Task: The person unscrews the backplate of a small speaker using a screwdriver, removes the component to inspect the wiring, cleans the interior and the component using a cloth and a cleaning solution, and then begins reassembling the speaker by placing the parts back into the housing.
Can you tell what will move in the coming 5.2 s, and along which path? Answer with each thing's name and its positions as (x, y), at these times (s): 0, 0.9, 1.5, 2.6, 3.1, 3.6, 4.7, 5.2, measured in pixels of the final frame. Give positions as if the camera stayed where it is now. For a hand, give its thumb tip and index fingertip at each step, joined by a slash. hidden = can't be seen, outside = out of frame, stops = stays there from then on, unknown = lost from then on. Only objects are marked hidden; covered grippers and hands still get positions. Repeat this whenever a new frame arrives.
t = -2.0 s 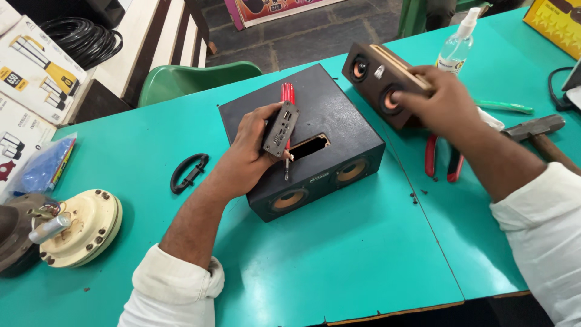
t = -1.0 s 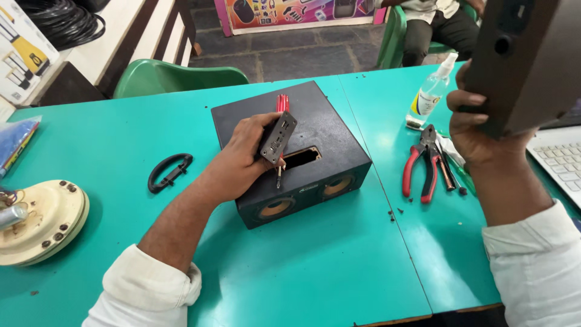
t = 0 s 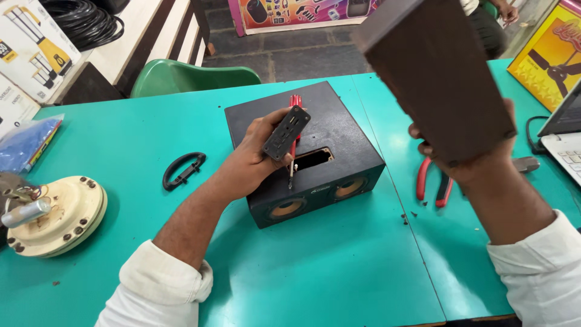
brown wooden speaker: (438, 77) (380, 101) (356, 140) (345, 149) (349, 146) (349, 147) (347, 149) (353, 146)
small black USB audio module: (286, 134) (273, 129) (286, 133) (289, 141) stops
left hand: (295, 158)/(289, 110) (299, 151)/(270, 95) (326, 164)/(252, 92) (329, 167)/(269, 109) (329, 170)/(268, 109) stops
right hand: (493, 92)/(440, 86) (428, 115)/(378, 109) (412, 158)/(347, 165) (413, 147)/(343, 159) (415, 158)/(362, 171) (417, 161)/(364, 175) (412, 151)/(348, 161) (423, 144)/(355, 150)

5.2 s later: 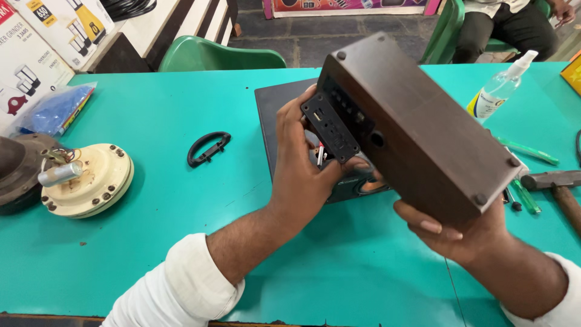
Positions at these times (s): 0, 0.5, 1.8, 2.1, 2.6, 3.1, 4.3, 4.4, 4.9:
brown wooden speaker: (418, 130) (474, 71) (422, 112) (431, 114) (430, 114) (439, 114) stops
small black USB audio module: (329, 128) (354, 162) (372, 195) (356, 182) (368, 202) (387, 211) (357, 195) (357, 196) (361, 199)
clear spray bottle: (496, 93) (496, 93) (496, 93) (496, 93) (496, 93) (496, 93) (444, 199) (451, 209) (433, 216)
left hand: (366, 161)/(311, 89) (387, 206)/(333, 116) (393, 242)/(376, 159) (376, 224)/(348, 147) (314, 191)/(375, 171) (366, 219)/(399, 199) (381, 219)/(347, 163) (381, 220)/(348, 162) (383, 224)/(353, 168)
right hand: (471, 140)/(394, 141) (531, 102)/(488, 103) (417, 148)/(447, 127) (420, 143)/(460, 120) (424, 131)/(457, 125) (511, 112)/(555, 86) (421, 209)/(439, 142) (434, 211)/(427, 141) (423, 206)/(409, 149)

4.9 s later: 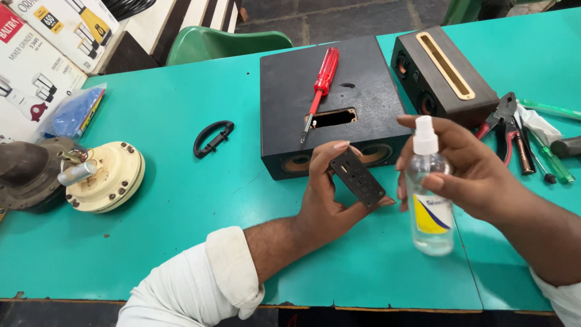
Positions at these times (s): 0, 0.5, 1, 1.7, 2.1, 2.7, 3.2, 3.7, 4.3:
small black USB audio module: (357, 178) (350, 170) (351, 166) (353, 165) (354, 165) (341, 165) (333, 167) (353, 174) (343, 165)
left hand: (385, 202)/(344, 146) (381, 196)/(335, 138) (379, 187)/(337, 135) (381, 187)/(344, 128) (381, 187)/(345, 131) (372, 203)/(327, 134) (317, 203)/(337, 133) (386, 207)/(337, 147) (374, 182)/(331, 133)
right hand: (424, 180)/(410, 120) (445, 158)/(419, 102) (403, 193)/(400, 138) (403, 185)/(397, 151) (407, 188)/(407, 153) (407, 199)/(402, 172) (408, 188)/(418, 152) (410, 188)/(413, 159) (413, 193)/(400, 171)

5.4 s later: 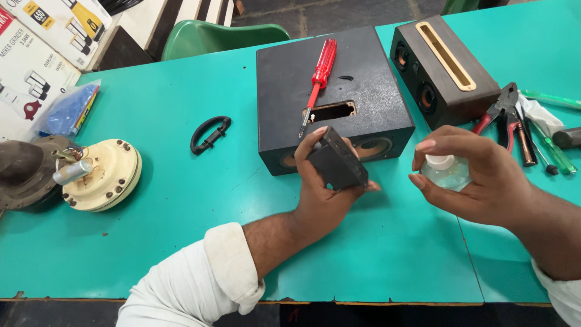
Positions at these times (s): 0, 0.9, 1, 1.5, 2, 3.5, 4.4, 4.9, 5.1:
small black USB audio module: (338, 161) (361, 162) (362, 162) (362, 160) (366, 160) (334, 148) (367, 182) (372, 193) (351, 159)
clear spray bottle: (445, 171) (446, 107) stops
white cleaning cloth: (540, 114) (540, 114) (540, 114) (535, 113) (449, 100) (344, 165) (367, 165) (364, 178) (363, 169)
left hand: (374, 187)/(324, 133) (388, 196)/(357, 130) (386, 195)/(356, 132) (384, 195)/(345, 132) (376, 194)/(348, 127) (360, 178)/(321, 130) (381, 202)/(354, 139) (382, 207)/(379, 156) (379, 201)/(342, 135)
right hand: (416, 182)/(423, 142) (425, 115)/(476, 51) (425, 114)/(473, 50) (541, 124)/(558, 122) (468, 128)/(482, 114) (403, 205)/(370, 180) (393, 196)/(373, 157) (392, 202)/(366, 162) (398, 193)/(369, 158)

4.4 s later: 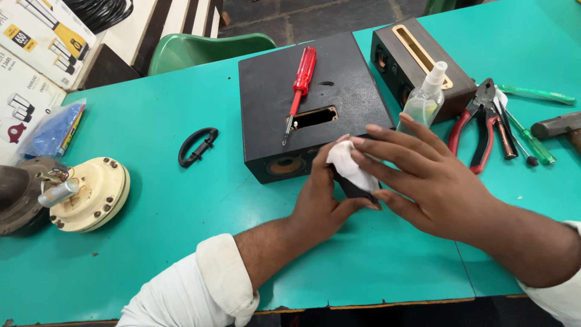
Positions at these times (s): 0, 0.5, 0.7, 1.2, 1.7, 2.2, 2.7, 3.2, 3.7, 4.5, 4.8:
small black USB audio module: (352, 182) (359, 193) (335, 160) (332, 154) (357, 191) (368, 188) (339, 162) (345, 152) (337, 167) (345, 183) (356, 186)
white cleaning cloth: (350, 165) (347, 179) (346, 169) (349, 184) (356, 175) (363, 167) (337, 165) (339, 158) (342, 169) (363, 179) (368, 167)
left hand: (368, 201)/(336, 141) (370, 206)/(362, 156) (364, 200)/(325, 138) (361, 198)/(320, 139) (366, 206)/(340, 145) (375, 212)/(359, 148) (306, 170)/(333, 126) (311, 168)/(340, 132) (323, 170)/(344, 148) (360, 188)/(365, 181) (362, 179)/(362, 183)
right hand: (377, 195)/(354, 157) (376, 200)/(348, 162) (381, 191)/(351, 159) (384, 198)/(350, 171) (384, 188)/(354, 163) (386, 180)/(360, 151) (369, 207)/(342, 179) (368, 195)/(346, 162) (377, 182)/(352, 152) (381, 189)/(375, 173) (374, 189)/(384, 184)

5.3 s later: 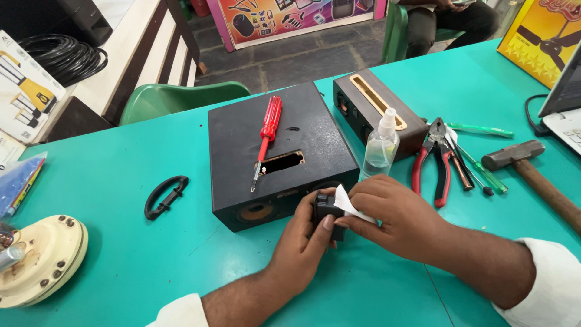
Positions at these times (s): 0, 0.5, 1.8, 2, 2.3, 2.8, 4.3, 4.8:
small black USB audio module: (329, 215) (330, 220) (322, 215) (316, 194) (319, 205) (306, 215) (311, 213) (293, 203)
clear spray bottle: (380, 148) (380, 148) (380, 148) (380, 148) (380, 148) (380, 148) (371, 218) (376, 229)
white cleaning cloth: (350, 203) (349, 212) (340, 208) (335, 213) (401, 187) (418, 150) (442, 145) (442, 145)
left hand: (330, 218)/(333, 192) (343, 226)/(339, 202) (345, 236)/(316, 178) (338, 229)/(308, 182) (332, 230)/(296, 178) (286, 212)/(297, 173) (330, 233)/(293, 192) (300, 224)/(269, 185)
right hand: (344, 227)/(355, 217) (342, 231)/(360, 224) (358, 230)/(342, 218) (363, 227)/(342, 218) (413, 168)/(404, 180) (393, 147)/(426, 100) (361, 234)/(334, 183) (368, 240)/(341, 201)

